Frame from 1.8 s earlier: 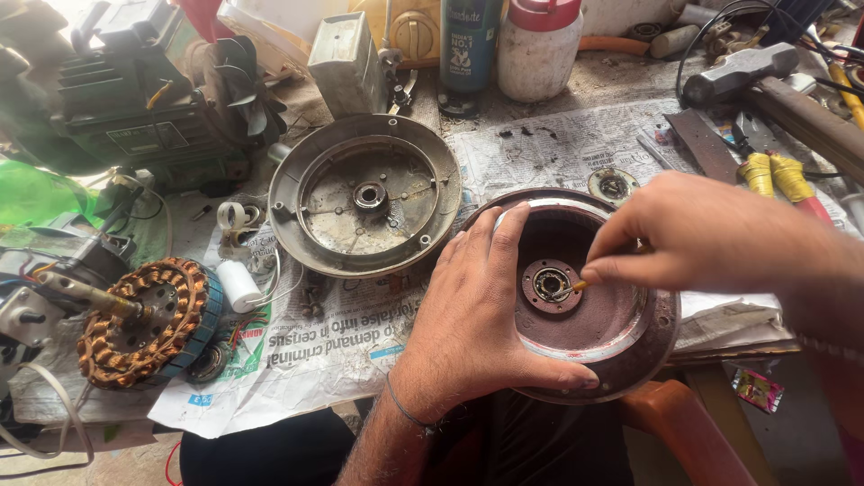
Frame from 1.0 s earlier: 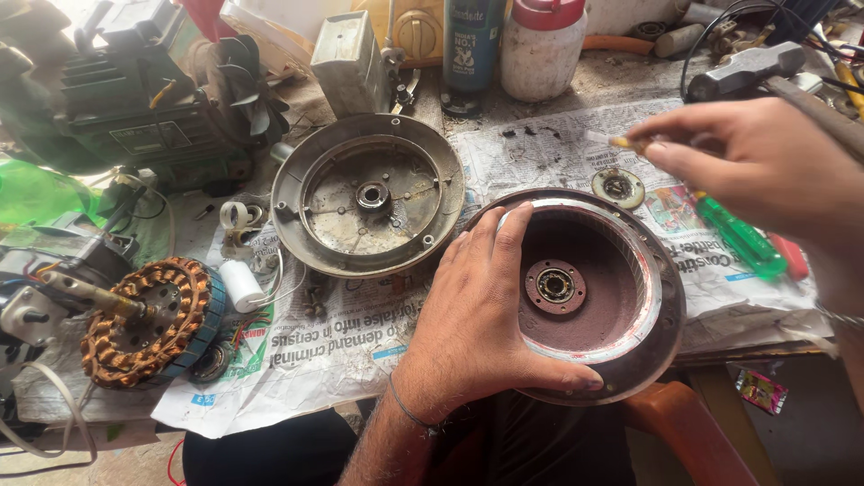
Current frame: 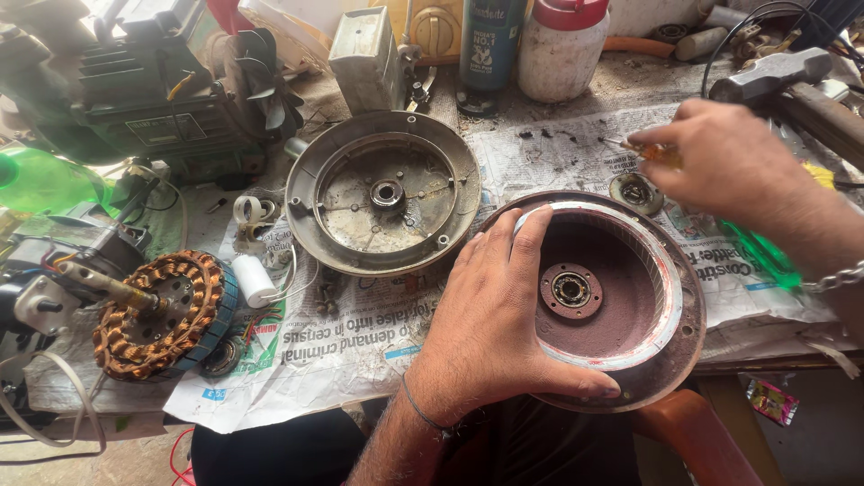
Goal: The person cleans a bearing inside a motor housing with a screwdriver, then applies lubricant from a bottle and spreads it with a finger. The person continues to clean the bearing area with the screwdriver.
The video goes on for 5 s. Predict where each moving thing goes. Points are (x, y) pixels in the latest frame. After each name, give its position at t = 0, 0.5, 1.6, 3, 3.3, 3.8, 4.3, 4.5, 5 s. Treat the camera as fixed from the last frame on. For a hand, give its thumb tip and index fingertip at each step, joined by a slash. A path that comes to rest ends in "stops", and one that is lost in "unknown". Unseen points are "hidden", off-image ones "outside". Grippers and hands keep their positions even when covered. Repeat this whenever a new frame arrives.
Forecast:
small yellow-handled screwdriver: (653, 154) (642, 166) (672, 156) (692, 263) (660, 295) (648, 246) (648, 254) (645, 257) (645, 260)
right hand: (643, 168)/(638, 145) (665, 180)/(638, 139) (685, 162)/(658, 135) (691, 281)/(700, 247) (647, 307)/(687, 252) (624, 272)/(672, 194) (621, 267)/(669, 220) (621, 276)/(663, 223) (618, 274)/(657, 233)

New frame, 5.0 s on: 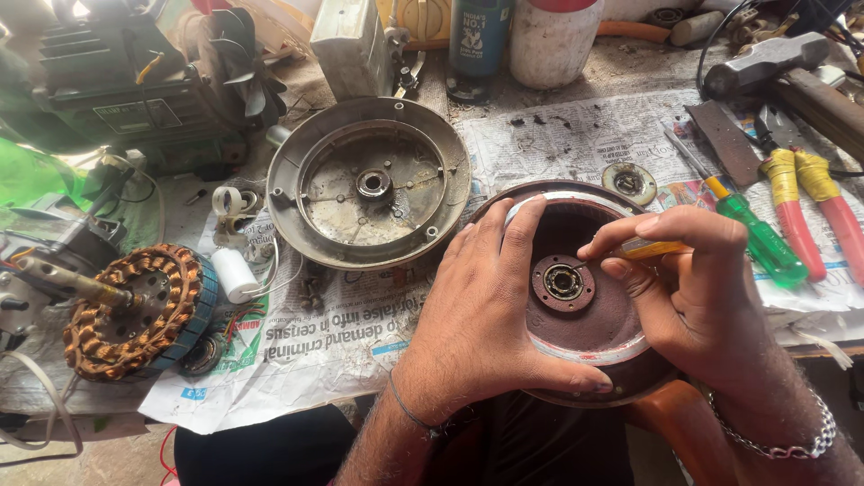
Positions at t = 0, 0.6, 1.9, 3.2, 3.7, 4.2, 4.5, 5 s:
small yellow-handled screwdriver: (637, 251) (629, 248) (601, 207) (614, 262) (636, 283) (636, 316) (620, 327) (620, 301)
right hand: (610, 266)/(650, 223) (611, 270)/(637, 215) (573, 225)/(619, 153) (602, 287)/(610, 223) (634, 296)/(657, 282) (635, 329)/(633, 309) (608, 345)/(608, 319) (606, 310)/(618, 290)

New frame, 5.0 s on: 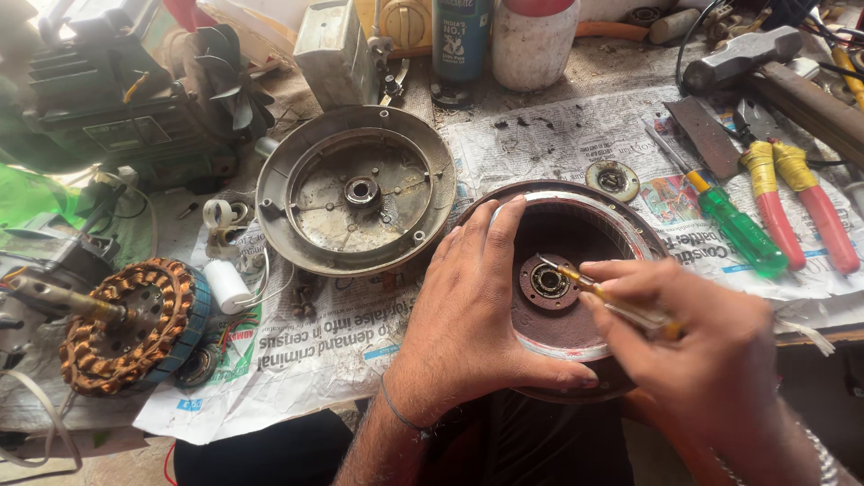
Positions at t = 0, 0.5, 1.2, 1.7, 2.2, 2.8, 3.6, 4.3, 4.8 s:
small yellow-handled screwdriver: (610, 297) (655, 269) (648, 253) (646, 249) (640, 248) (625, 257) (634, 246) (580, 218) (612, 235)
right hand: (597, 307)/(607, 286) (641, 283)/(733, 221) (638, 272)/(684, 219) (643, 263)/(691, 209) (635, 263)/(683, 218) (610, 275)/(661, 229) (622, 258)/(674, 213) (565, 249)/(585, 159) (615, 256)/(607, 174)

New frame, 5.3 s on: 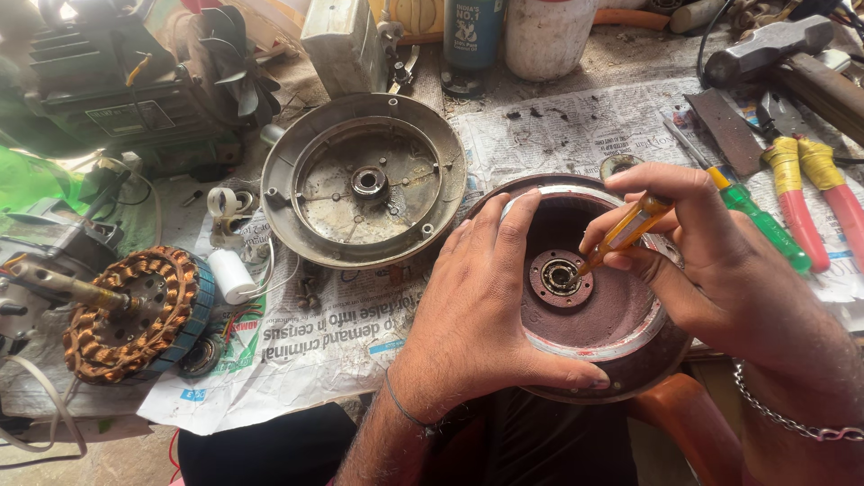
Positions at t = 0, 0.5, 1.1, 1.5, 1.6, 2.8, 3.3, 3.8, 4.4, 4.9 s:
small yellow-handled screwdriver: (618, 236) (639, 233) (649, 215) (637, 229) (637, 229) (659, 225) (654, 243) (649, 228) (636, 244) (634, 266)
right hand: (618, 257)/(619, 185) (639, 254)/(649, 188) (661, 228)/(693, 161) (643, 248)/(647, 191) (644, 247)/(648, 191) (662, 234)/(683, 190) (633, 264)/(661, 230) (635, 241)/(690, 214) (610, 245)/(664, 229) (606, 275)/(646, 254)

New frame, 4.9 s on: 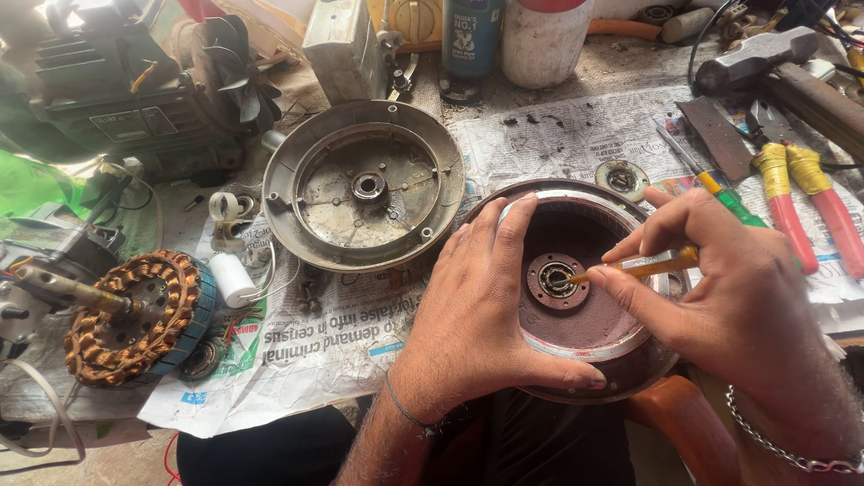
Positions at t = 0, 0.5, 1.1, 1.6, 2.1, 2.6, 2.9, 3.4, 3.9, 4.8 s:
small yellow-handled screwdriver: (629, 269) (639, 268) (626, 235) (608, 214) (710, 151) (637, 153) (636, 159) (669, 151) (646, 157) (644, 160)
right hand: (601, 277)/(640, 257) (613, 272)/(656, 250) (590, 244)/(646, 191) (590, 226)/(609, 154) (703, 147)/(728, 150) (651, 179)/(622, 144) (669, 191)/(627, 160) (705, 177)/(672, 144) (664, 164)/(647, 143) (643, 155)/(629, 144)

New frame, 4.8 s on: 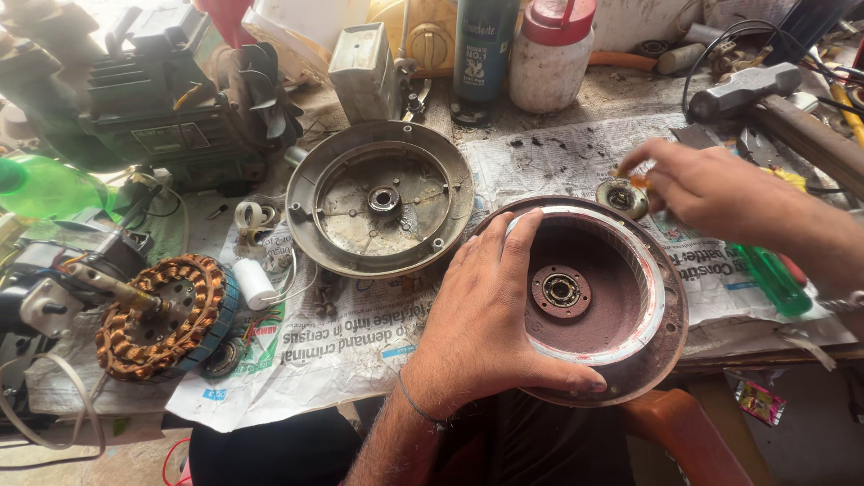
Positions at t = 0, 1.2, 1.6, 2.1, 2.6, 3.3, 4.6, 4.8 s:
small yellow-handled screwdriver: (643, 181) (634, 187) (636, 187) (639, 190) (679, 155) (631, 310) (659, 277) (651, 274)
right hand: (642, 176)/(629, 166) (647, 190)/(622, 177) (641, 195)/(619, 178) (643, 202)/(606, 175) (692, 167)/(665, 148) (610, 319)/(617, 291) (634, 269)/(648, 260) (636, 269)/(649, 255)

